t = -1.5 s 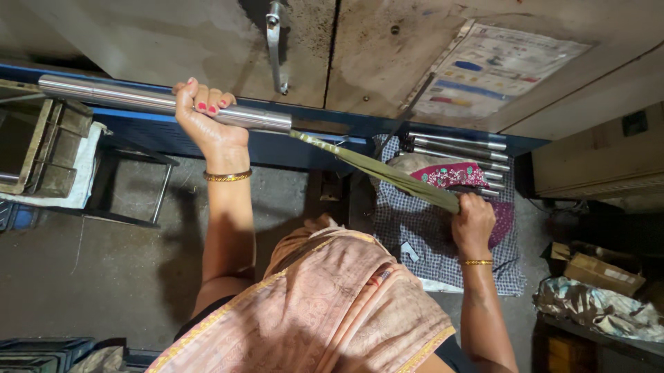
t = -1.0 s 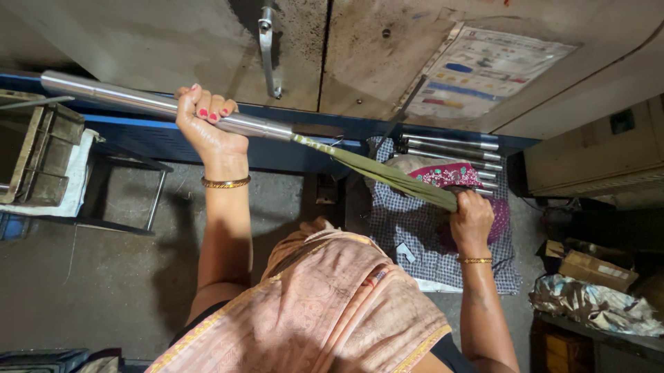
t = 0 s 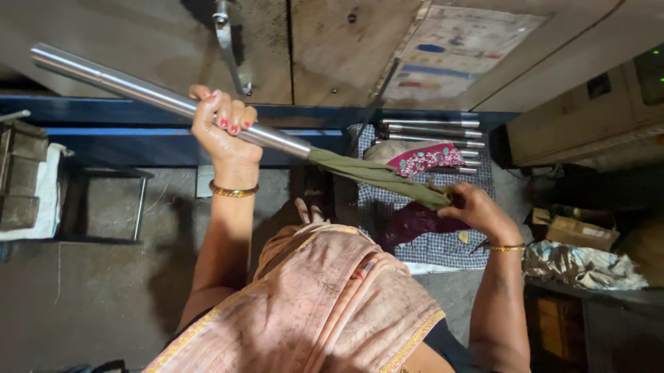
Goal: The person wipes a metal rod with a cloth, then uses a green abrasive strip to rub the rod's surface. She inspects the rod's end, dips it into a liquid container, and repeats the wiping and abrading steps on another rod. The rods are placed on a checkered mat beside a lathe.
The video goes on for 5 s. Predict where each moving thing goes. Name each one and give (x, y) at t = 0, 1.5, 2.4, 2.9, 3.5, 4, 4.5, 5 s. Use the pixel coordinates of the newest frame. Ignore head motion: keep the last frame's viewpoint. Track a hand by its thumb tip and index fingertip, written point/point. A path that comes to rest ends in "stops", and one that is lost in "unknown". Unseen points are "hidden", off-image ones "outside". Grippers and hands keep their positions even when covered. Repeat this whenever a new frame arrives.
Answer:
shiny steel tube: (172, 102) (362, 139) (302, 216) (308, 173) (303, 208) (225, 239) (135, 260) (166, 293)
green cloth on a thin cleaning stick: (379, 176) (373, 17) (433, 230) (415, 210) (390, 201) stops
left hand: (213, 94)/(203, 97) (380, 171)/(374, 171) (298, 219)/(309, 207) (298, 187)/(300, 171) (297, 208)/(302, 203) (236, 215)/(242, 215) (150, 243)/(149, 240) (178, 298)/(176, 284)
right hand: (441, 216)/(445, 196) (413, 173)/(388, 160) (531, 220)/(518, 210) (504, 210)/(493, 202) (393, 211)/(407, 183) (232, 276)/(214, 265) (167, 304)/(149, 297) (155, 321)/(147, 290)

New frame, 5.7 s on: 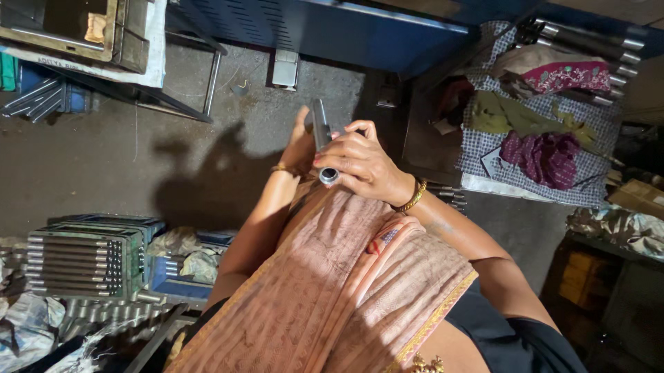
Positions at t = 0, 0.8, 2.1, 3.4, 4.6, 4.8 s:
shiny steel tube: (323, 140) (313, 128) (337, 147) (528, 195) (541, 159) (534, 159)
flat metal snap gauge: (491, 162) (491, 162) (491, 162) (491, 162) (531, 125) (534, 128)
left hand: (327, 125)/(315, 106) (330, 123)/(320, 122) (344, 162)/(343, 144) (491, 155)/(491, 157) (573, 117)/(558, 128) (574, 119)/(554, 128)
right hand: (330, 175)/(318, 164) (358, 146)/(356, 120) (343, 163)/(344, 139) (526, 182)/(523, 186) (532, 172)/(527, 181) (526, 171)/(524, 183)

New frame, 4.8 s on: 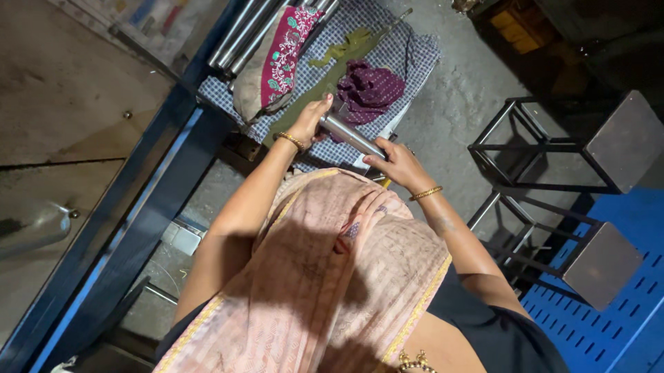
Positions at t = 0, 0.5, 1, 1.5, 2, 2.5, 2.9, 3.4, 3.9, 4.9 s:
shiny steel tube: (358, 140) (357, 142) (357, 138) (377, 143) (322, 151) (279, 208) (237, 269) outside outside outside
flat metal snap gauge: (328, 116) (337, 116) (335, 115) (335, 151) (338, 138) stops
left hand: (335, 89)/(335, 109) (341, 97)/(333, 124) (339, 91)/(333, 117) (338, 123)/(338, 129) (316, 141)/(311, 133) (132, 265)/(149, 268) (192, 347)/(196, 342) outside outside outside
right hand: (364, 160)/(377, 157) (365, 159)/(373, 163) (363, 159)/(372, 153) (375, 164)/(381, 158) (329, 184)/(334, 169) (302, 250)/(293, 238) (265, 318)/(256, 300) (242, 368)/(243, 346) outside outside

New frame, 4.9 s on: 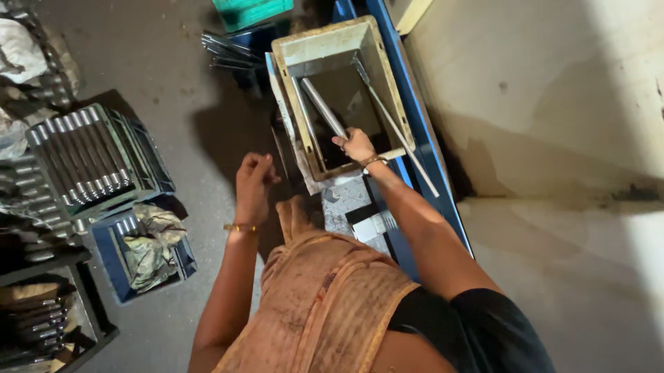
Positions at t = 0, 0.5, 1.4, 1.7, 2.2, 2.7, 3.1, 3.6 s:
shiny steel tube: (327, 114) (317, 110) (308, 121) stops
left hand: (268, 157)/(264, 166) (274, 164)/(271, 171) (292, 177)/(288, 184) (306, 192)/(302, 198) (324, 271)/(319, 274) (363, 343)/(413, 359) outside outside
right hand: (326, 135)/(336, 139) (319, 136)/(328, 122) (337, 147)/(340, 135) (365, 161)/(373, 150) (394, 255)/(397, 244) outside outside outside

